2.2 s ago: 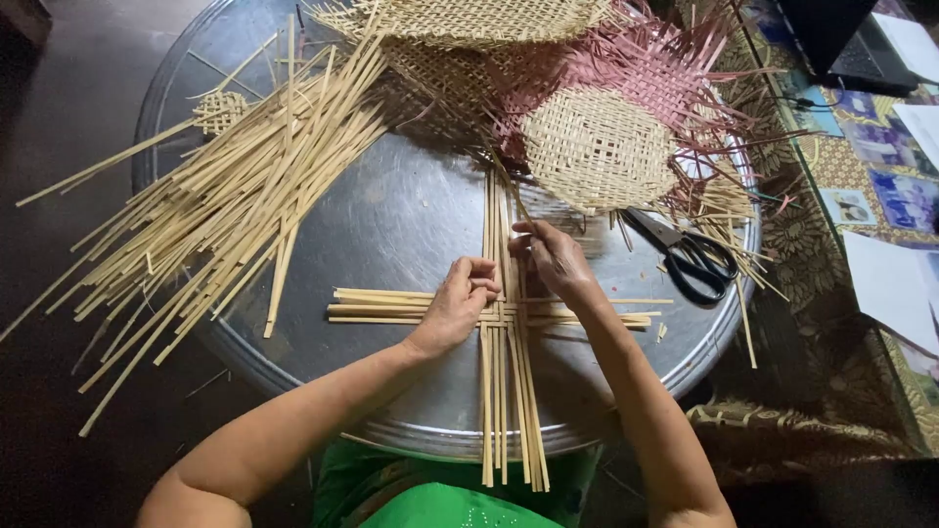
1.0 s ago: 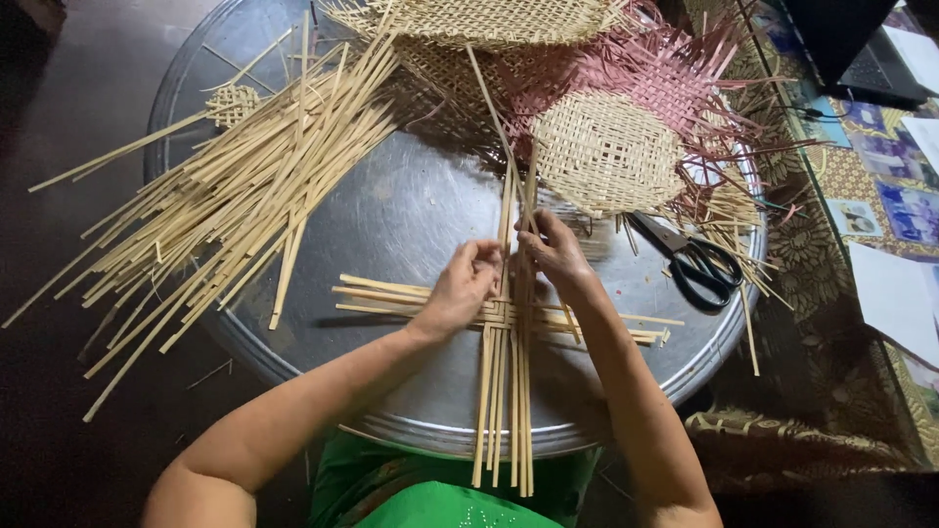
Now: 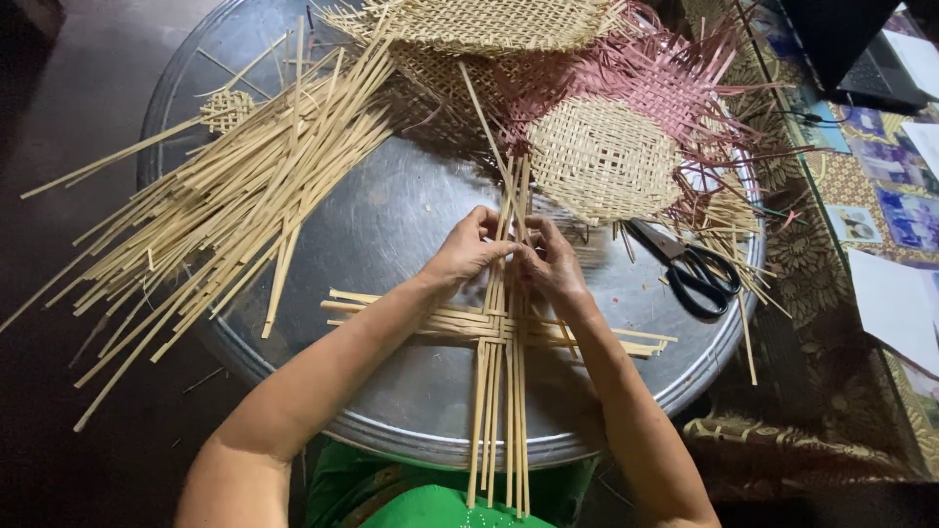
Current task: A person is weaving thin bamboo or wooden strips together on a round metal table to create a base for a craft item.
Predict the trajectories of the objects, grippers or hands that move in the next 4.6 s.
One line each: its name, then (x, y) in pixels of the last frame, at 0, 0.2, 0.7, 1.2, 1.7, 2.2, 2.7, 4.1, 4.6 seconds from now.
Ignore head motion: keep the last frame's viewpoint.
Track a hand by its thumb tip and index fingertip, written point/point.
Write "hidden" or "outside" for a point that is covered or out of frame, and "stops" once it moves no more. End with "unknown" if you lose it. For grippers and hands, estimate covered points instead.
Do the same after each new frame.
single thin bamboo strip: (518, 207) (522, 215) (598, 225) (580, 208) (552, 271) (531, 298) (523, 298) (521, 293) (526, 291)
left hand: (517, 247)/(505, 224) (528, 257)/(508, 227) (531, 260)/(529, 240) (524, 258)/(521, 237) (526, 258)/(519, 242) (524, 252)/(495, 205) (505, 359)/(506, 305) (512, 245)/(493, 202) (526, 220)/(523, 214)
right hand: (512, 244)/(519, 222) (524, 237)/(520, 224) (609, 213)/(590, 188) (598, 240)/(592, 231) (574, 273)/(562, 266) (558, 303)/(549, 294) (547, 321)/(539, 301) (560, 303)/(564, 298) (564, 300)/(561, 298)

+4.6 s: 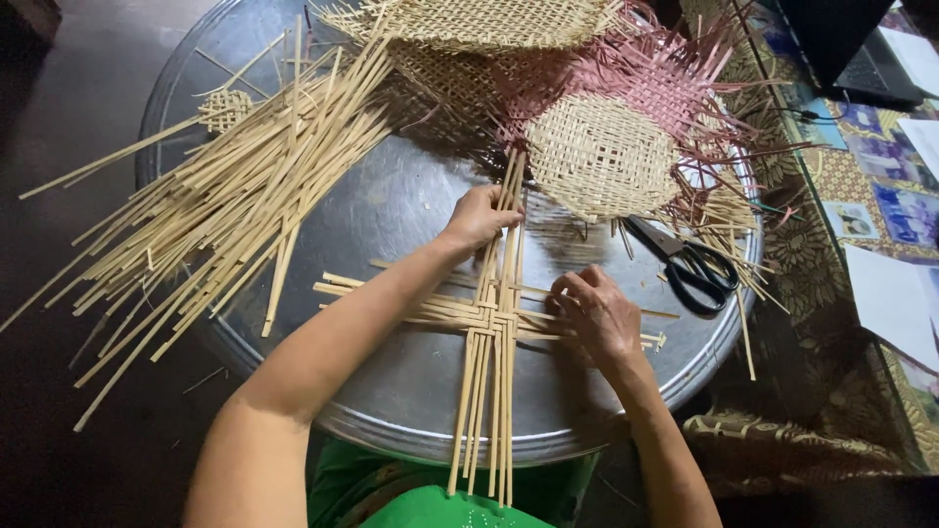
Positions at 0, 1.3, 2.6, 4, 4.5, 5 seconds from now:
single thin bamboo strip: (524, 289) (535, 249) (474, 292) (481, 292) stops
left hand: (523, 218)/(520, 212) (535, 236)/(524, 242) (521, 225)/(503, 219) (506, 348)/(490, 311) (503, 350)/(485, 308) (488, 341)/(482, 290)
right hand: (561, 298)/(558, 296) (551, 272)/(529, 282) (541, 306)/(530, 292) (555, 302)/(543, 299) (541, 302)/(536, 284) (481, 324)/(499, 285)

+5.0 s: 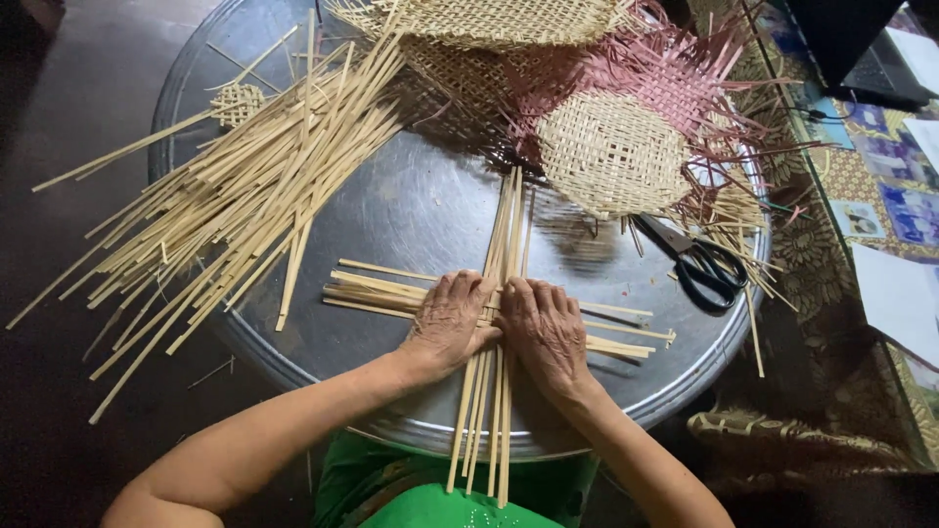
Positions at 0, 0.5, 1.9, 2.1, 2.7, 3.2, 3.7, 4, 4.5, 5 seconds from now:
left hand: (500, 336)/(495, 285) (497, 332)/(496, 291) (502, 334)/(503, 304) (500, 334)/(503, 302) (501, 333)/(507, 301) (500, 334)/(508, 300) (501, 335)/(510, 301) (502, 335)/(501, 303) (495, 333)/(495, 314) (501, 338)/(497, 302)
right hand: (492, 319)/(512, 280) (493, 319)/(505, 282) (531, 264)/(526, 241) (532, 244)/(530, 216) (517, 232)/(516, 217) (510, 251)/(523, 254) (514, 256)/(526, 250) (524, 266)/(518, 263) (500, 303)/(509, 304) (545, 327)/(534, 321)

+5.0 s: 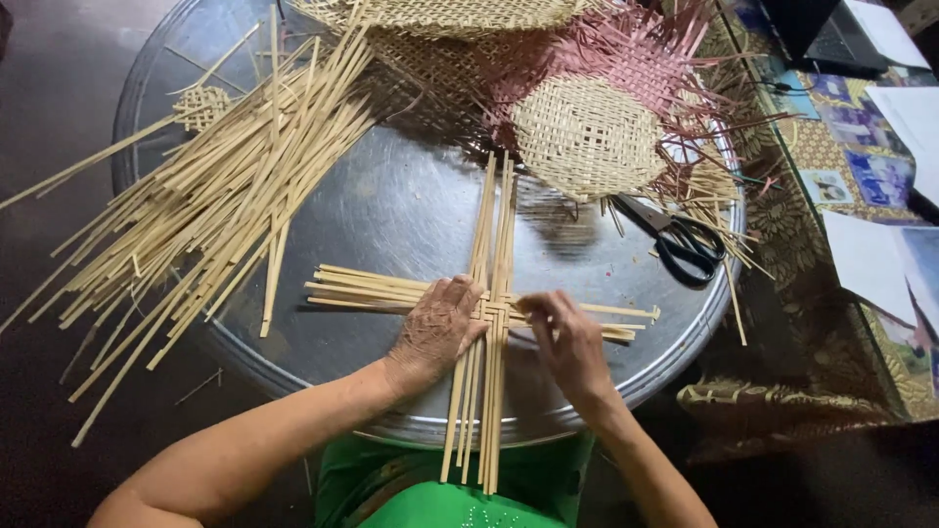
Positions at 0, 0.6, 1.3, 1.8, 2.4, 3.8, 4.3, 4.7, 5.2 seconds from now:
left hand: (490, 329)/(483, 293) (487, 331)/(483, 299) (488, 324)/(480, 301) (489, 325)/(480, 301) (486, 325)/(481, 299) (484, 326)/(478, 299) (476, 323)/(489, 307) (476, 317)/(477, 313) (471, 334)/(479, 312)
right hand: (533, 314)/(521, 309) (528, 329)/(510, 309) (508, 211)/(500, 190) (491, 186)/(487, 175) (488, 251)/(493, 237) (487, 256)/(496, 245) (483, 261)/(497, 255) (482, 262)/(495, 252) (515, 321)/(509, 313)

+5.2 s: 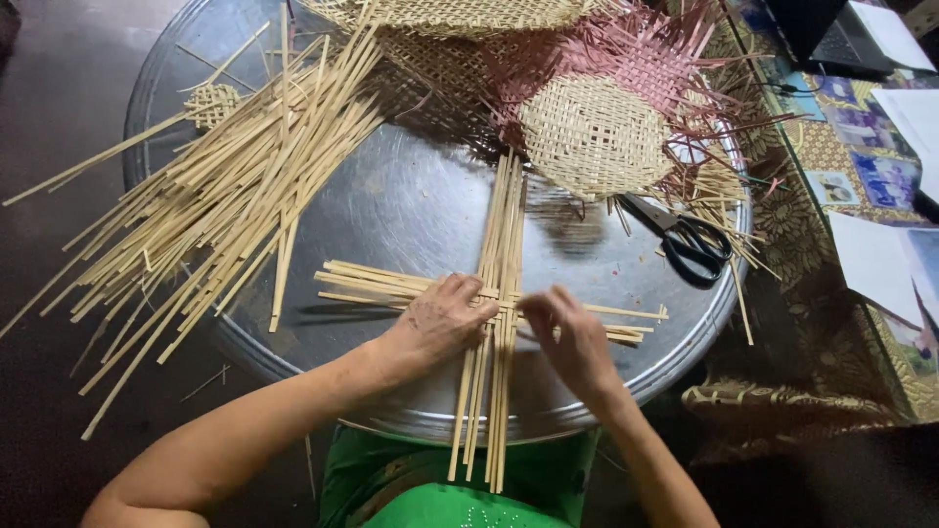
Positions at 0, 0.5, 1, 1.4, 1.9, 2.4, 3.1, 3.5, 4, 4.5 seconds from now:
left hand: (479, 330)/(489, 307) (496, 374)/(494, 381) (495, 384)/(491, 386) (499, 383)/(495, 387) (510, 381)/(506, 385) (514, 381)/(510, 376) (499, 372)/(514, 370) (466, 346)/(486, 341) (471, 365)/(482, 344) (486, 364)/(492, 342)
right hand: (524, 316)/(519, 308) (519, 368)/(509, 362) (512, 368)/(510, 363) (521, 374)/(512, 364) (528, 373)/(517, 357) (524, 370)/(518, 359) (521, 367)/(516, 363) (530, 356)/(527, 341) (507, 343)/(526, 294) (515, 329)/(527, 283)

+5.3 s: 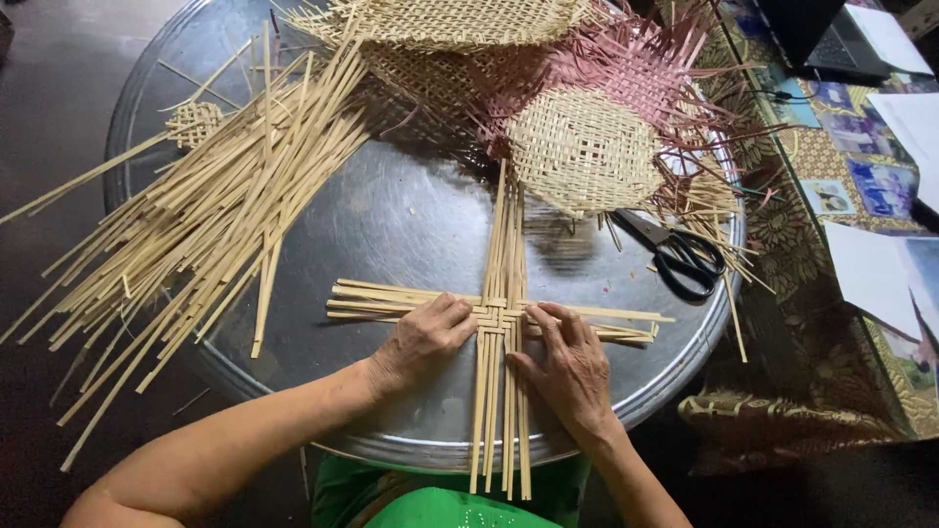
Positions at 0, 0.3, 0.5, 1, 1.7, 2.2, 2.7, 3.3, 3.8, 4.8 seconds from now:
left hand: (473, 321)/(468, 327) (473, 319)/(466, 326) (474, 320)/(469, 323) (463, 309)/(469, 319) (457, 308)/(467, 314) (464, 309)/(472, 316) (465, 311)/(478, 314) (481, 317)/(485, 327) (474, 316)/(485, 319) (472, 316)/(481, 322)
right hand: (511, 352)/(530, 309) (511, 354)/(531, 332) (513, 353)/(531, 335) (504, 348)/(538, 333) (505, 347)/(539, 330) (509, 348)/(539, 324) (537, 331)/(536, 306) (541, 326)/(531, 305) (519, 374)/(509, 368) (524, 378)/(503, 368)

